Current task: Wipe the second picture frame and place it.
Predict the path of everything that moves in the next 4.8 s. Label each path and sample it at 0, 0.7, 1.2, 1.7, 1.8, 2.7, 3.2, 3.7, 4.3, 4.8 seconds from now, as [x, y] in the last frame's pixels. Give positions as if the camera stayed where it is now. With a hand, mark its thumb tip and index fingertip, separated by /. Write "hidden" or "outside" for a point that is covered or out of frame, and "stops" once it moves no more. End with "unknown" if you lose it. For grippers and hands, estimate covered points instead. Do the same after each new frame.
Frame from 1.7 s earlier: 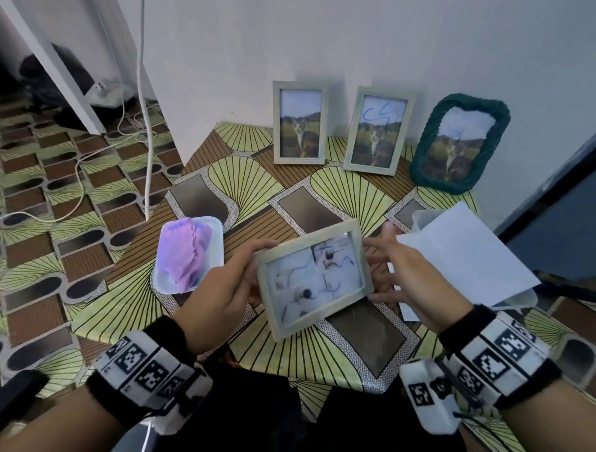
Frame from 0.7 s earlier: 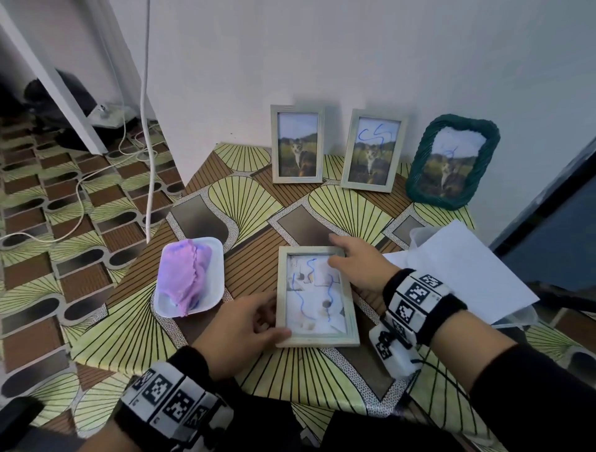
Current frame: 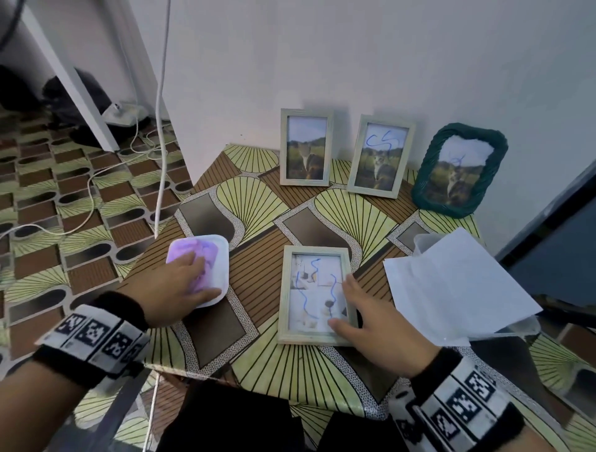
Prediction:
purple cleaning cloth: [193, 259] [199, 236] [309, 284] [308, 293] [307, 294] [318, 274] [308, 266] [323, 307] [322, 267] [308, 286]
left hand: [218, 288]/[200, 262] [195, 241]/[211, 214] [317, 311]/[323, 287] [275, 249]/[288, 241] [262, 247]/[272, 236] [296, 324]/[298, 253] [298, 325]/[296, 246] stops
right hand: [329, 316]/[338, 273] [329, 305]/[332, 278] [344, 287]/[342, 271] [350, 271]/[345, 274] [321, 280]/[320, 269] [313, 301]/[312, 276] [306, 291]/[292, 254] [337, 322]/[308, 316] [337, 283]/[311, 260] [310, 303]/[285, 278]

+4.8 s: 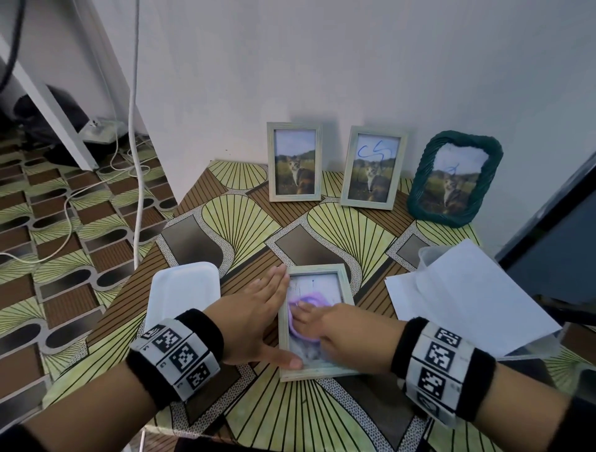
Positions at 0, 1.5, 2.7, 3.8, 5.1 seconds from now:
purple cleaning cloth: [307, 315] [310, 334] [309, 334] [357, 353] [172, 302]
left hand: [300, 366]/[290, 269] [298, 367]/[290, 270] [298, 367]/[290, 270] [353, 353]/[356, 338] [240, 303]/[250, 271]
right hand: [312, 335]/[281, 307] [317, 341]/[297, 345] [325, 346]/[287, 339] [398, 295]/[358, 306] [350, 310]/[347, 292]

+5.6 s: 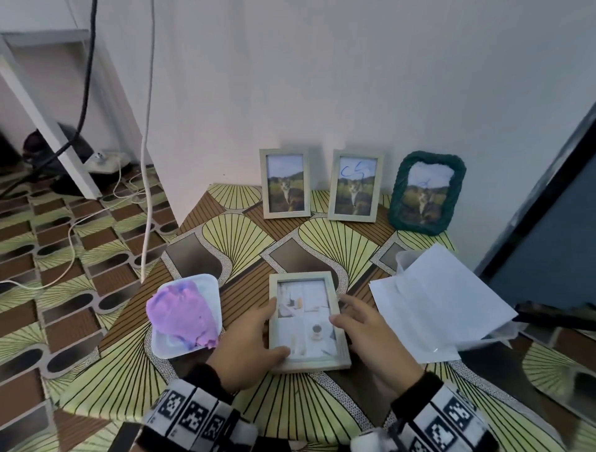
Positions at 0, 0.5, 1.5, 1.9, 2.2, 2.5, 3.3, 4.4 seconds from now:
pale picture frame with coffee collage photo: [306, 321] [328, 284] [318, 261] [270, 226] [237, 193] [221, 180] [221, 190] [220, 190]
left hand: [289, 348]/[285, 295] [284, 300]/[281, 254] [278, 284]/[278, 223] [247, 234]/[228, 182] [214, 188]/[216, 156] [202, 175]/[204, 141] [205, 192]/[185, 165] [209, 186]/[187, 168]
right hand: [332, 315]/[332, 297] [365, 281]/[354, 262] [354, 269]/[346, 221] [297, 216]/[300, 176] [258, 192]/[262, 166] [243, 180]/[239, 158] [241, 189]/[239, 170] [241, 180]/[250, 168]

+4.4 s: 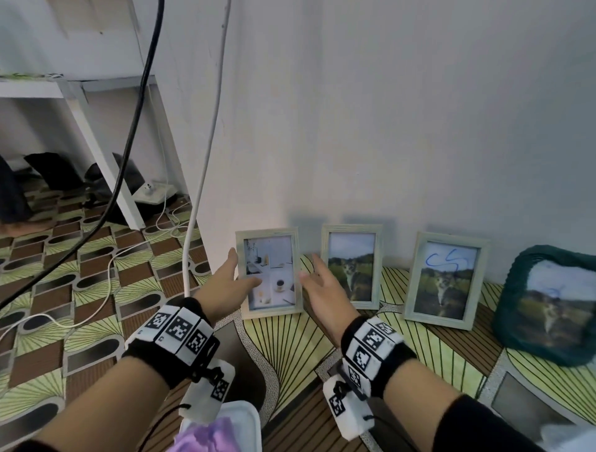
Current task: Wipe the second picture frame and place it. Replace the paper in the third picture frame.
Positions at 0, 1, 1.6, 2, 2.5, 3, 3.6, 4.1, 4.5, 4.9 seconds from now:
pale picture frame with cat photo and blue scribble: [445, 281] [445, 281] [452, 267] [506, 261] outside outside outside outside outside outside
left hand: [259, 274]/[234, 245] [433, 263]/[410, 245] [428, 259]/[414, 230] [461, 273]/[456, 199] outside/[396, 411] outside outside outside outside outside/[327, 429]
right hand: [300, 269]/[309, 249] [508, 271]/[494, 273] [498, 258]/[491, 253] outside outside/[556, 434] outside outside outside outside outside

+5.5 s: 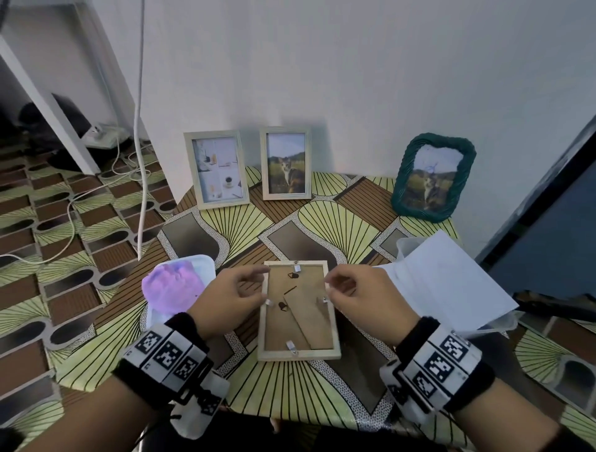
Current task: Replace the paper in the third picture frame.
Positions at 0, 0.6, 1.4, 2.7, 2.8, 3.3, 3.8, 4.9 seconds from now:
pale picture frame with cat photo and blue scribble: [298, 309] [317, 317] [312, 317] [303, 327] [307, 326] [309, 309] [308, 300] [309, 303]
brown frame backing board with stand: [298, 309] [317, 317] [312, 317] [303, 327] [307, 326] [309, 309] [308, 300] [309, 303]
left hand: [265, 296]/[271, 265] [296, 312]/[297, 293] [283, 295]/[293, 278] [277, 338]/[274, 290] [280, 331]/[281, 284] [273, 293]/[259, 290] [271, 280]/[260, 278] [273, 294]/[279, 266]
right hand: [327, 289]/[324, 285] [337, 313]/[343, 293] [347, 293]/[351, 290] [338, 319]/[340, 318] [342, 319]/[348, 321] [343, 306]/[353, 306] [339, 290]/[361, 288] [348, 295]/[357, 307]

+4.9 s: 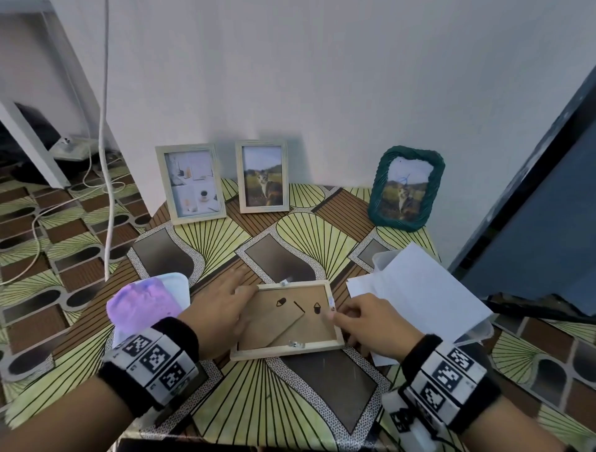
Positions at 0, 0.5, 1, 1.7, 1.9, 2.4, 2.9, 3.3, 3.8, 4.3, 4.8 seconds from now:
pale picture frame with cat photo and blue scribble: [287, 319] [278, 321] [282, 316] [283, 316] [284, 318] [283, 316] [284, 315] [299, 320] [307, 325] [303, 326] [301, 327]
brown frame backing board with stand: [287, 319] [278, 321] [283, 316] [284, 316] [284, 318] [283, 314] [262, 305] [232, 305] [230, 315] [239, 320] [232, 306]
left hand: [250, 312]/[256, 282] [245, 321]/[240, 318] [254, 339]/[242, 357] [278, 317]/[292, 293] [278, 324]/[292, 297] [279, 322]/[298, 290] [258, 311]/[281, 279] [225, 298]/[247, 275] [226, 322]/[250, 296] [254, 312]/[257, 304] [284, 364]/[289, 309]
right hand: [326, 309]/[336, 321] [320, 301]/[322, 301] [314, 290]/[299, 278] [314, 310]/[304, 297] [318, 312]/[306, 299] [317, 312]/[307, 294] [313, 310]/[304, 293] [321, 330]/[315, 299] [329, 335]/[322, 304] [324, 339]/[320, 311] [309, 363]/[300, 318]

